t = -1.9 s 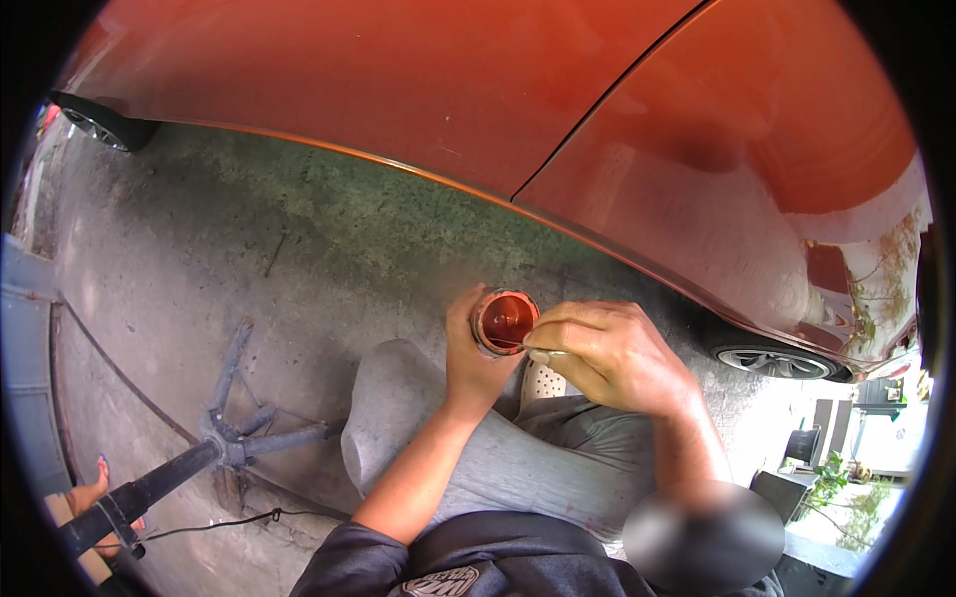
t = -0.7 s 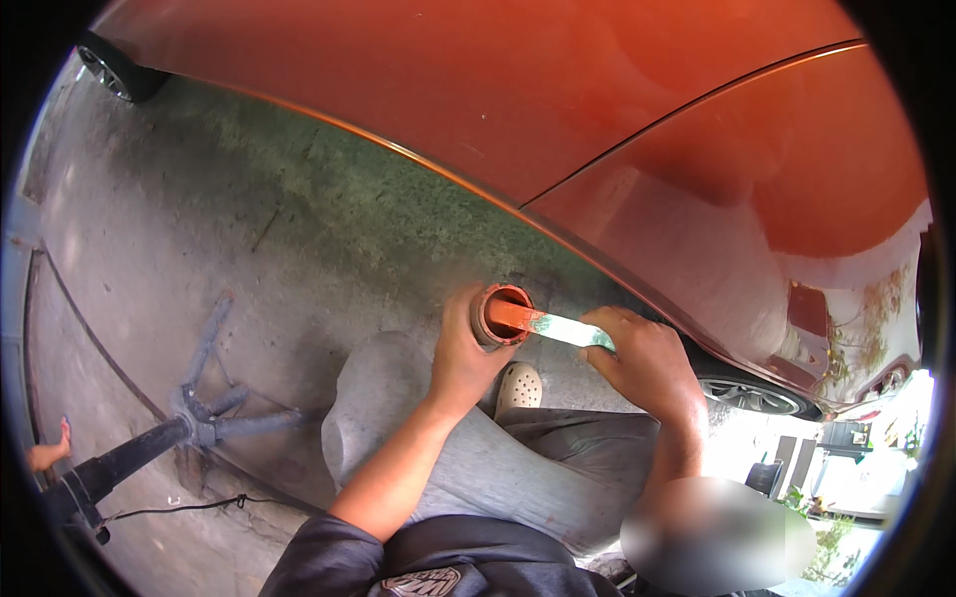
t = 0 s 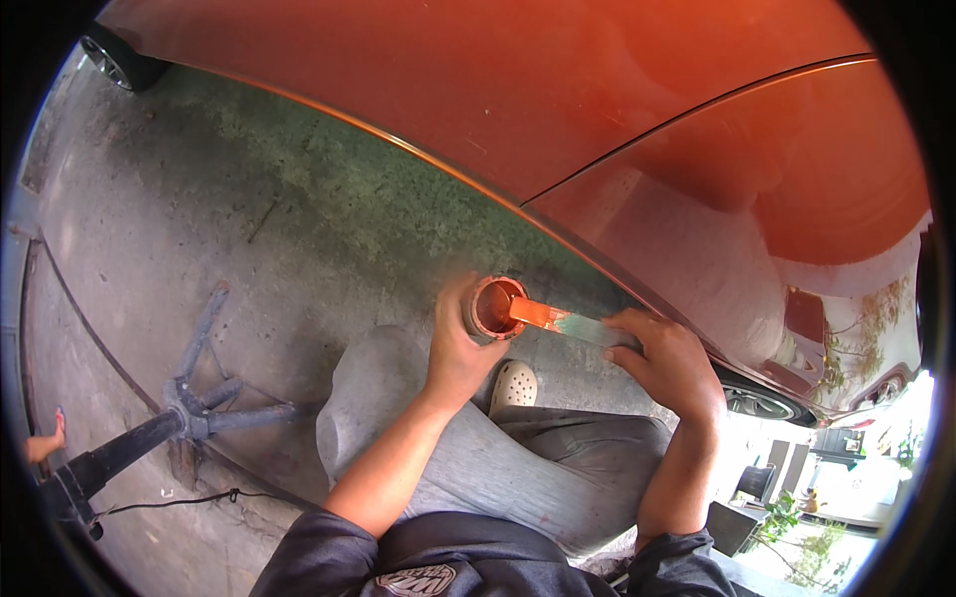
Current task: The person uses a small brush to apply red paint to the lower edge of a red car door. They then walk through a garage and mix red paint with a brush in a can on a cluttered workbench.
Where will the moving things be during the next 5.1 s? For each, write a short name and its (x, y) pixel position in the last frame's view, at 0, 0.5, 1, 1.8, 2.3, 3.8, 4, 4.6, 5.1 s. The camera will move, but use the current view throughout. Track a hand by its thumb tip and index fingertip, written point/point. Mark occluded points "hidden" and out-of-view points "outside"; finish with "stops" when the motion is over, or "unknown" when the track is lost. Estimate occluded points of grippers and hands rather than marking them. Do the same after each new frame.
small open can of red-orange paint: (494, 309) (496, 308) (505, 323) (486, 306) (524, 338) (525, 292) (548, 277) (694, 189) (737, 137)
flat metal paint stirring stick: (571, 324) (576, 328) (548, 338) (579, 328) (567, 342) (594, 290) (643, 285) (823, 166) hidden
left hand: (513, 331)/(477, 278) (514, 331)/(479, 277) (524, 344)/(486, 287) (504, 326)/(462, 277) (534, 363)/(504, 300) (546, 322)/(509, 260) (561, 305)/(534, 237) (708, 267)/(685, 124) (756, 211)/(712, 77)
right hand: (614, 355)/(613, 327) (622, 357)/(619, 334) (592, 341)/(598, 365) (632, 344)/(634, 363) (592, 347)/(587, 333) (603, 306)/(606, 277) (656, 299)/(651, 264) (869, 142)/(848, 148) unknown

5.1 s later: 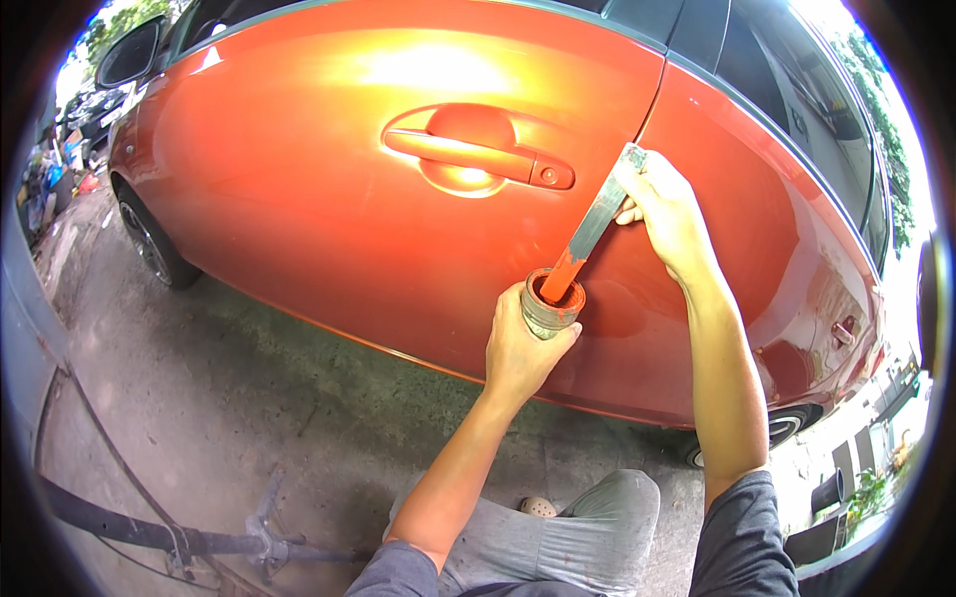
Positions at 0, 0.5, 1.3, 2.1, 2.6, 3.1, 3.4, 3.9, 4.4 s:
small open can of red-orange paint: (553, 303) (542, 305) (540, 306) (538, 378) (666, 440) (857, 515) hidden hidden hidden
flat metal paint stirring stick: (593, 224) (593, 218) (589, 217) (573, 334) (713, 296) hidden hidden hidden hidden
left hand: (573, 328)/(535, 283) (561, 328)/(528, 289) (557, 330)/(525, 290) (566, 405)/(523, 359) (701, 457)/(638, 406) (871, 484)/(837, 501) unknown
right hand: (621, 167)/(615, 175) (620, 164)/(606, 166) (614, 160)/(604, 169) (579, 324)/(580, 309) (715, 288)/(688, 261) unknown

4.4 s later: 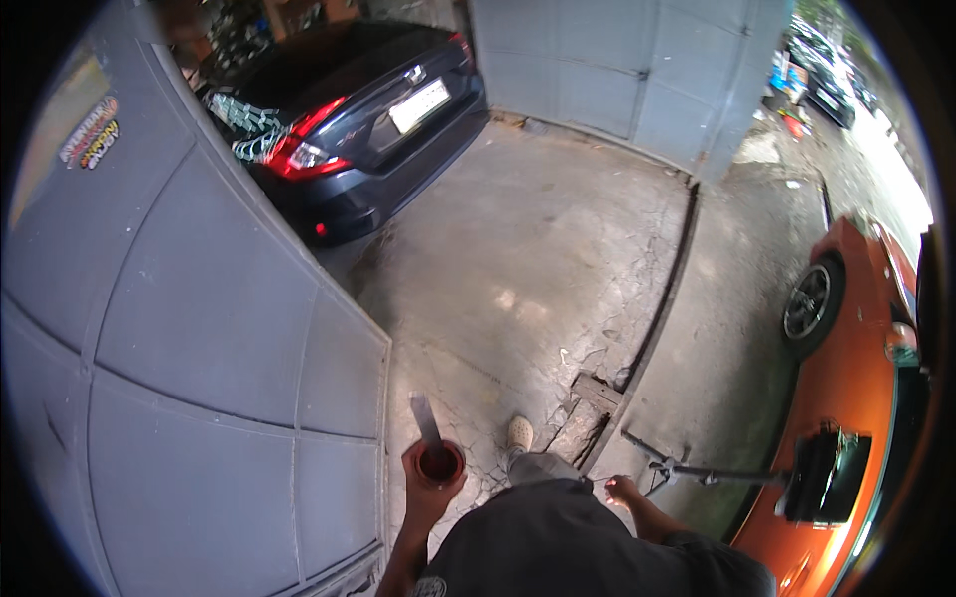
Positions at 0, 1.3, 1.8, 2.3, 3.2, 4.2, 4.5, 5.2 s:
small open can of red-orange paint: (439, 464) (282, 161) (213, 203) (191, 216) (162, 203) (158, 188) (156, 185) (156, 172)
flat metal paint stirring stick: (429, 427) (262, 157) (195, 204) (181, 218) (158, 201) (155, 187) (154, 184) (154, 172)
left hand: (460, 481)/(417, 447) (300, 154)/(275, 161) (226, 194)/(208, 206) (202, 208)/(184, 218) (168, 198)/(160, 203) (162, 184)/(157, 188) (159, 182)/(155, 186) (160, 170)/(155, 173)
right hand: (594, 488)/(594, 490) (473, 207)/(472, 210) (319, 176)/(318, 182) (227, 206)/(228, 211) (186, 190)/(187, 192) (173, 171)/(174, 172) (166, 165)/(167, 166) (165, 156)/(166, 157)

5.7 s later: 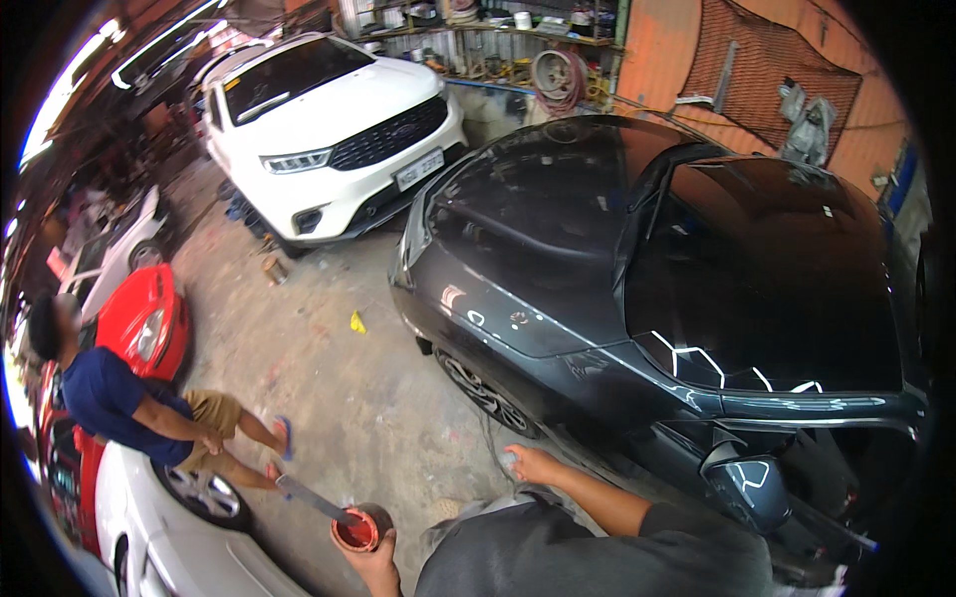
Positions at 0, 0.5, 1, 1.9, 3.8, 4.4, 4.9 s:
small open can of red-orange paint: (360, 530) (232, 397) (185, 337) (154, 258) (149, 202) (152, 186) (155, 179)
flat metal paint stirring stick: (318, 503) (207, 376) (173, 329) (148, 257) (147, 201) (149, 186) (155, 177)
left hand: (392, 537)/(342, 514) (252, 403)/(218, 386) (198, 331)/(181, 335) (161, 254)/(151, 258) (152, 200)/(148, 202) (155, 185)/(151, 186) (157, 177)/(155, 179)
right hand: (509, 466)/(504, 451) (512, 494)/(513, 493) (272, 280)/(274, 280) (282, 274)/(288, 274) (220, 214)/(222, 215) (191, 188)/(194, 189) (196, 190)/(197, 191)

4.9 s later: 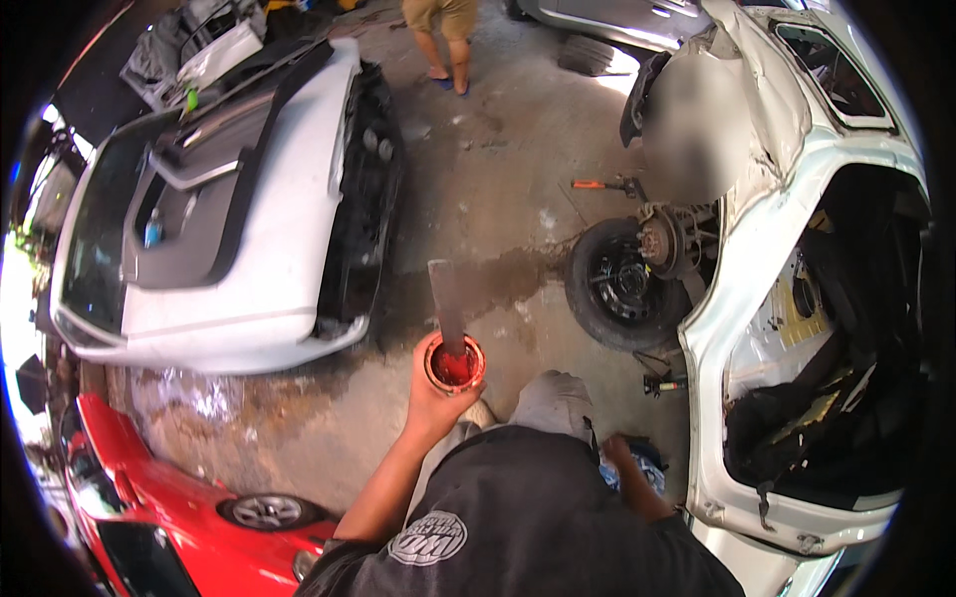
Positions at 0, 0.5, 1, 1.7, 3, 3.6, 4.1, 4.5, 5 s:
small open can of red-orange paint: (454, 364) (473, 107) (437, 15) outside outside outside outside outside outside
flat metal paint stirring stick: (447, 310) (464, 86) (432, 4) outside outside outside outside outside outside
left hand: (483, 387)/(445, 335) (496, 117)/(465, 95) (449, 20)/(430, 10) outside outside outside outside outside outside
right hand: (602, 443)/(603, 443) (595, 302)/(605, 311) (522, 28)/(521, 24) outside outside outside outside outside outside

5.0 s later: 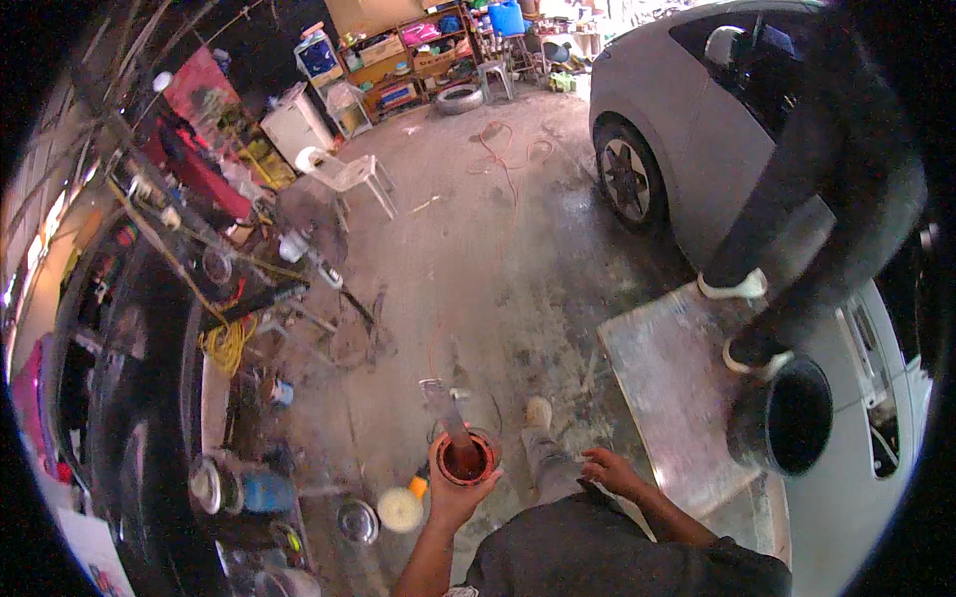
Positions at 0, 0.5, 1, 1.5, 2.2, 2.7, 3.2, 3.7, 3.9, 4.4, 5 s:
small open can of red-orange paint: (468, 457) (430, 225) (460, 117) (491, 65) (521, 35) (550, 23) (562, 22) (585, 21) (586, 22) (594, 26) (592, 32)
flat metal paint stirring stick: (448, 415) (421, 202) (466, 106) (489, 58) (522, 31) (551, 20) (562, 19) (582, 18) (583, 19) (591, 24) (587, 31)
left hand: (499, 476)/(451, 434) (453, 233)/(425, 215) (463, 123)/(454, 112) (501, 68)/(492, 63) (520, 37)/(515, 33) (554, 24)/(549, 22) (567, 24)/(561, 21) (589, 23)/(582, 20) (593, 23)/(584, 21) (599, 27)/(591, 25) (597, 32)/(588, 32)
right hand: (585, 466)/(582, 456) (506, 218)/(506, 213) (572, 258)/(575, 263) (578, 178)/(582, 184) (572, 116)/(572, 121) (593, 93)/(596, 99) (602, 58)/(602, 62) (621, 72)/(622, 76) (632, 59)/(631, 62) (633, 38)/(635, 41) (625, 26)/(626, 28)

